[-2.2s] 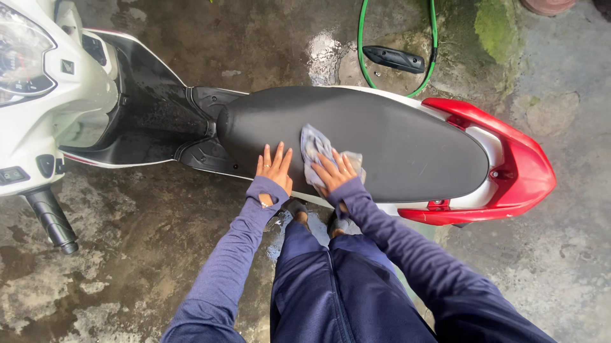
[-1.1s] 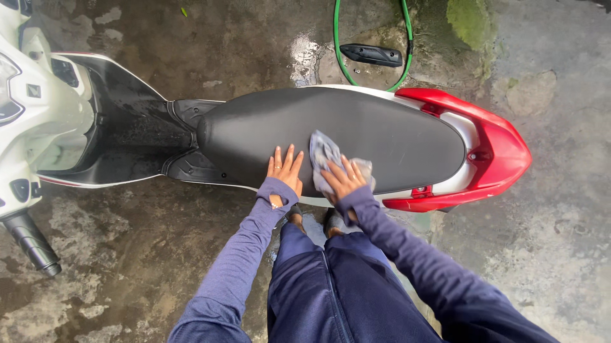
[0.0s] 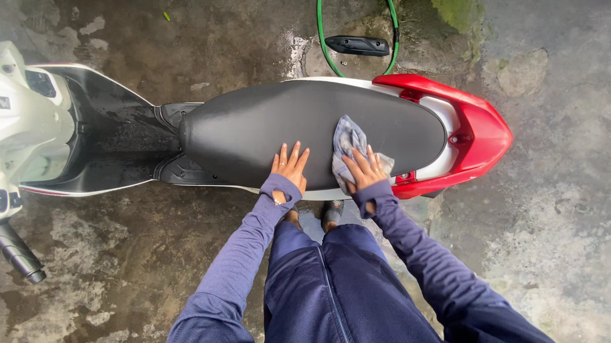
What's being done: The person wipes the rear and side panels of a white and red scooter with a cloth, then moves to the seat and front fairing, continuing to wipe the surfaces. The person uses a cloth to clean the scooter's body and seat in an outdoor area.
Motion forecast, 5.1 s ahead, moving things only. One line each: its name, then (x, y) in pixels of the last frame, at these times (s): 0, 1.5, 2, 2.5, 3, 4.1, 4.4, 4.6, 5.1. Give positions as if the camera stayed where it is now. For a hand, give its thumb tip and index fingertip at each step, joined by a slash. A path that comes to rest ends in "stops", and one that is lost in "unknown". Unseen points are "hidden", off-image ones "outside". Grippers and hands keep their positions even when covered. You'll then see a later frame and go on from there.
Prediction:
gray-blue checked cloth: (356, 152) (410, 130) (387, 112) (327, 169) (308, 212) (80, 272) (46, 238) (41, 233) (41, 238)
left hand: (299, 178)/(307, 150) (300, 181)/(307, 151) (289, 195)/(298, 170) (269, 229)/(267, 202) (253, 294)/(239, 271) (48, 335)/(6, 318) outside outside outside
right hand: (345, 180)/(342, 157) (393, 154)/(396, 131) (370, 128)/(373, 107) (322, 179)/(318, 164) (303, 208)/(301, 195) (70, 269)/(77, 245) (28, 238)/(43, 206) (12, 231)/(37, 203) (25, 243)/(41, 206)

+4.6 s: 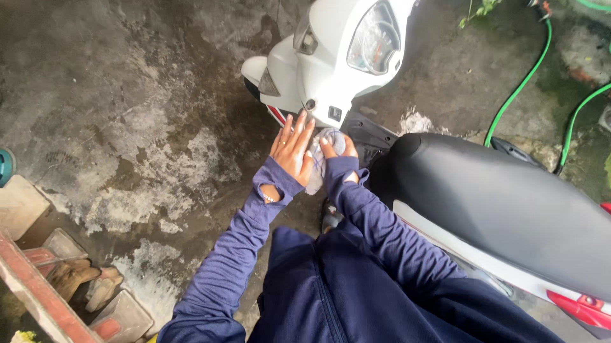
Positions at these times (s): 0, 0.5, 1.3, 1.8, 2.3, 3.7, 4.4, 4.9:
gray-blue checked cloth: (325, 152) (325, 156) (323, 160) (323, 163) (323, 161) (346, 160) (357, 57) (363, 51)
left hand: (308, 155)/(314, 121) (308, 153)/(319, 120) (305, 153)/(322, 119) (305, 154)/(322, 120) (306, 155)/(320, 120) (305, 154)/(321, 119) (325, 120)/(321, 88) (324, 118)/(322, 86)
right hand: (320, 140)/(334, 132) (317, 153)/(341, 136) (310, 172)/(334, 150) (312, 169)/(336, 150) (315, 165)/(337, 144) (342, 157)/(360, 138) (340, 90)/(347, 56) (344, 83)/(353, 48)

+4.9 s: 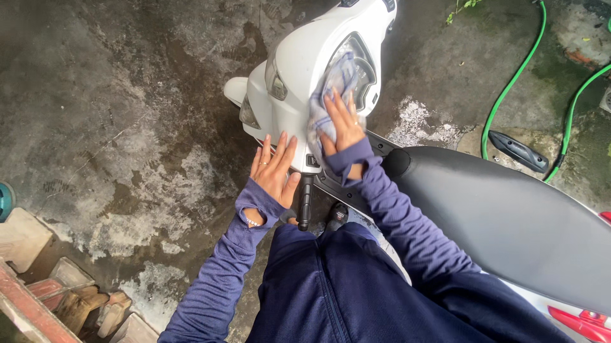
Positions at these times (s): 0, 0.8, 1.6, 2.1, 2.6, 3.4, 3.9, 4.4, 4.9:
gray-blue checked cloth: (334, 100) (329, 120) (342, 88) (344, 80) (349, 71) (368, 34) (377, 27) (381, 19) (382, 22)
left hand: (299, 175)/(295, 140) (302, 176)/(295, 141) (324, 136)/(309, 96) (322, 132)/(309, 91) (328, 108)/(316, 66) (329, 102)/(318, 60) (335, 86)/(325, 47) stops
right hand: (319, 132)/(323, 98) (313, 156)/(319, 127) (321, 122)/(329, 89) (323, 114)/(330, 82) (330, 101)/(341, 71) (349, 63)/(365, 34) (361, 38)/(378, 15) (366, 29)/(385, 6) (371, 32)/(389, 15)

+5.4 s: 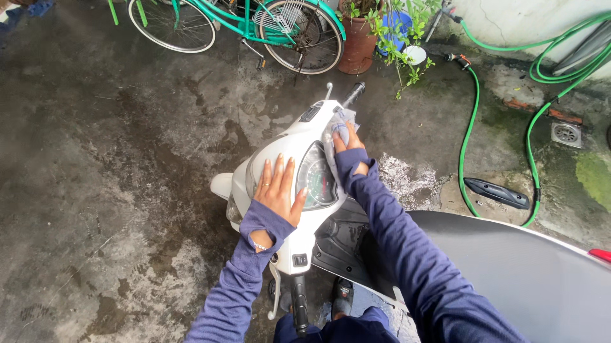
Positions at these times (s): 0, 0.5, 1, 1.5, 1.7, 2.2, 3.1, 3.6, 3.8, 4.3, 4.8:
gray-blue checked cloth: (340, 129) (341, 133) (339, 142) (341, 161) (339, 156) (343, 169) (332, 175) (314, 203) (308, 217) (302, 228) (276, 242)
left hand: (306, 191)/(293, 160) (306, 192)/(294, 160) (308, 186)/(297, 155) (313, 186)/(303, 158) (313, 189)/(303, 158) (316, 205)/(303, 172) (306, 238)/(291, 204) (327, 248)/(317, 211) (326, 256)/(312, 204) (293, 250)/(295, 233) (295, 282)/(294, 246)
right hand: (332, 135)/(344, 119) (334, 141)/(345, 128) (329, 154)/(342, 137) (333, 175)/(344, 157) (333, 162)/(345, 146) (339, 168)/(348, 152) (317, 194)/(325, 171) (301, 244)/(295, 219) (302, 247)/(307, 209) (305, 260)/(313, 217) (302, 274)/(305, 253)

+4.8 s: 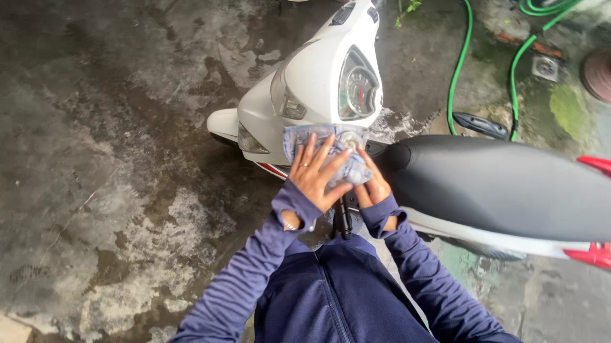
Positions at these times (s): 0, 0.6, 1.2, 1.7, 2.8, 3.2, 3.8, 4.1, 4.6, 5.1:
gray-blue checked cloth: (327, 151) (320, 130) (319, 102) (307, 112) (305, 80) (301, 77) (304, 76) (306, 68) (303, 77) (305, 63)
left hand: (351, 185)/(348, 151) (320, 151)/(332, 128) (304, 116)/(326, 97) (303, 152)/(323, 128) (308, 120)/(321, 87) (301, 117)/(317, 88) (303, 116)/(320, 87) (308, 105)/(321, 72) (303, 116)/(318, 84) (303, 95)/(317, 67)
right hand: (354, 179)/(354, 160) (336, 217)/(349, 198) (316, 169)/(342, 146) (303, 162)/(343, 152) (299, 159)/(346, 146) (298, 154)/(345, 139) stops

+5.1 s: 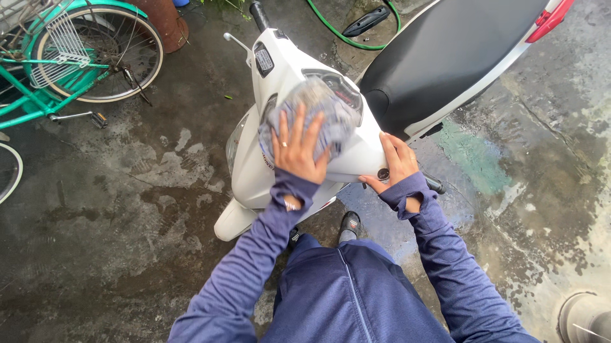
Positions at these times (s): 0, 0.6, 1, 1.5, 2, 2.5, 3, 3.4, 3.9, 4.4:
gray-blue checked cloth: (307, 120) (304, 126) (297, 133) (289, 133) (281, 123) (280, 121) (285, 131) (287, 120) (286, 120) (270, 96)
left hand: (332, 141)/(321, 112) (320, 153)/(306, 125) (313, 160)/(299, 134) (299, 158)/(284, 134) (284, 142)/(269, 118) (277, 144)/(277, 112) (284, 161)/(281, 131) (290, 149)/(293, 120) (274, 158)/(291, 128) (264, 126)/(266, 93)
right hand: (359, 180)/(380, 134) (358, 180)/(379, 135) (358, 181)/(379, 134) (358, 179)/(380, 132) (355, 175)/(378, 132) (335, 170)/(379, 138) (338, 174)/(377, 135) (338, 173)/(378, 135) (335, 171)/(377, 141) (324, 162)/(358, 157)

